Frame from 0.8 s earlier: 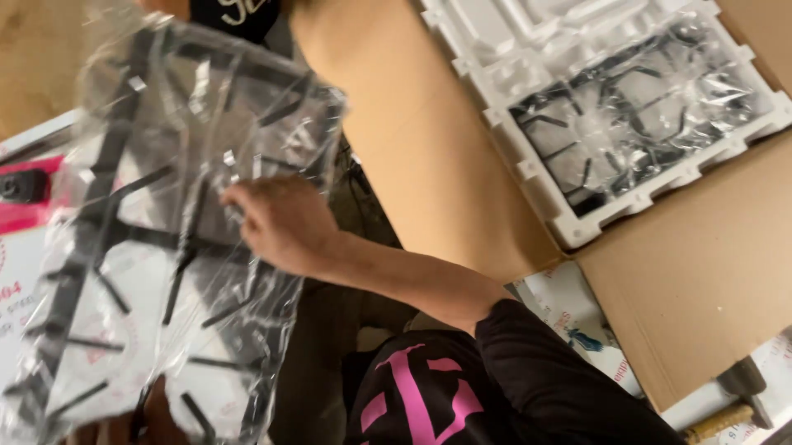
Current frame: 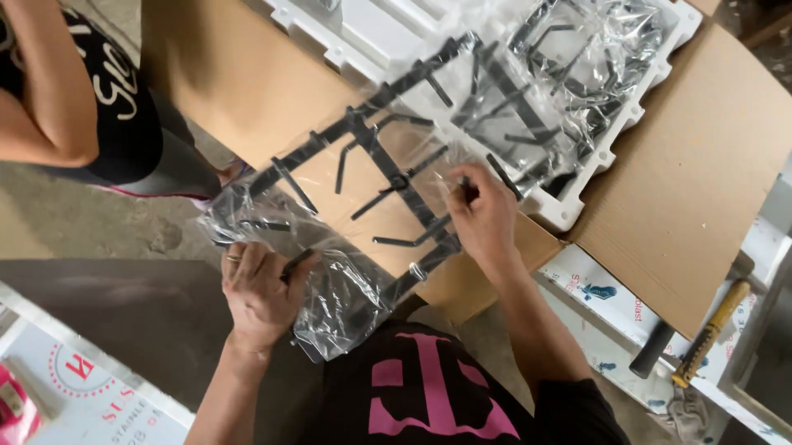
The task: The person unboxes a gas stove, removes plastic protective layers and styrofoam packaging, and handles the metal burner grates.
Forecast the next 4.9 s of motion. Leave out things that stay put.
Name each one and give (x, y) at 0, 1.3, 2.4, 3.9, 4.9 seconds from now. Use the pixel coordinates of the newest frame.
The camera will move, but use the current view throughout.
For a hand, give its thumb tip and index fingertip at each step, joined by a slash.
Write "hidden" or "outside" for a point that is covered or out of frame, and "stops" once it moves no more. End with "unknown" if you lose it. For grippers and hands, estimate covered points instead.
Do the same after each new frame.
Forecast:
plastic-wrapped black burner grate: (386, 179) (465, 211) (465, 211) (466, 210) (468, 193)
left hand: (316, 254)/(285, 267) (384, 264)/(357, 266) (380, 266)/(347, 271) (379, 265)/(346, 273) (378, 249)/(345, 259)
right hand: (456, 192)/(455, 173) (530, 231)/(530, 219) (530, 229)/(531, 220) (534, 230)/(536, 219) (529, 214)/(535, 202)

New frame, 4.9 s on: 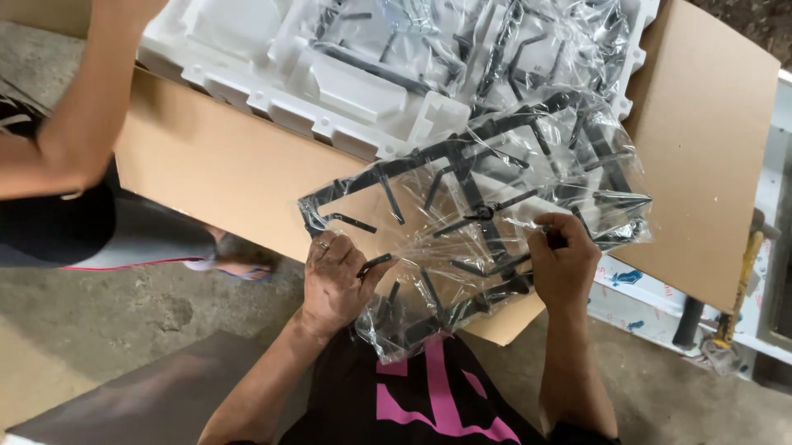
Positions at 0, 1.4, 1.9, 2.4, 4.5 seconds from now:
plastic-wrapped black burner grate: (476, 213) (322, 4) (319, 19) (309, 18) hidden
left hand: (392, 263)/(363, 271) (288, 60)/(265, 83) (292, 73)/(271, 90) (285, 80)/(260, 93) outside
right hand: (537, 233)/(542, 222) outside (375, 3)/outside (441, 49)/(452, 21) (409, 160)/(393, 138)

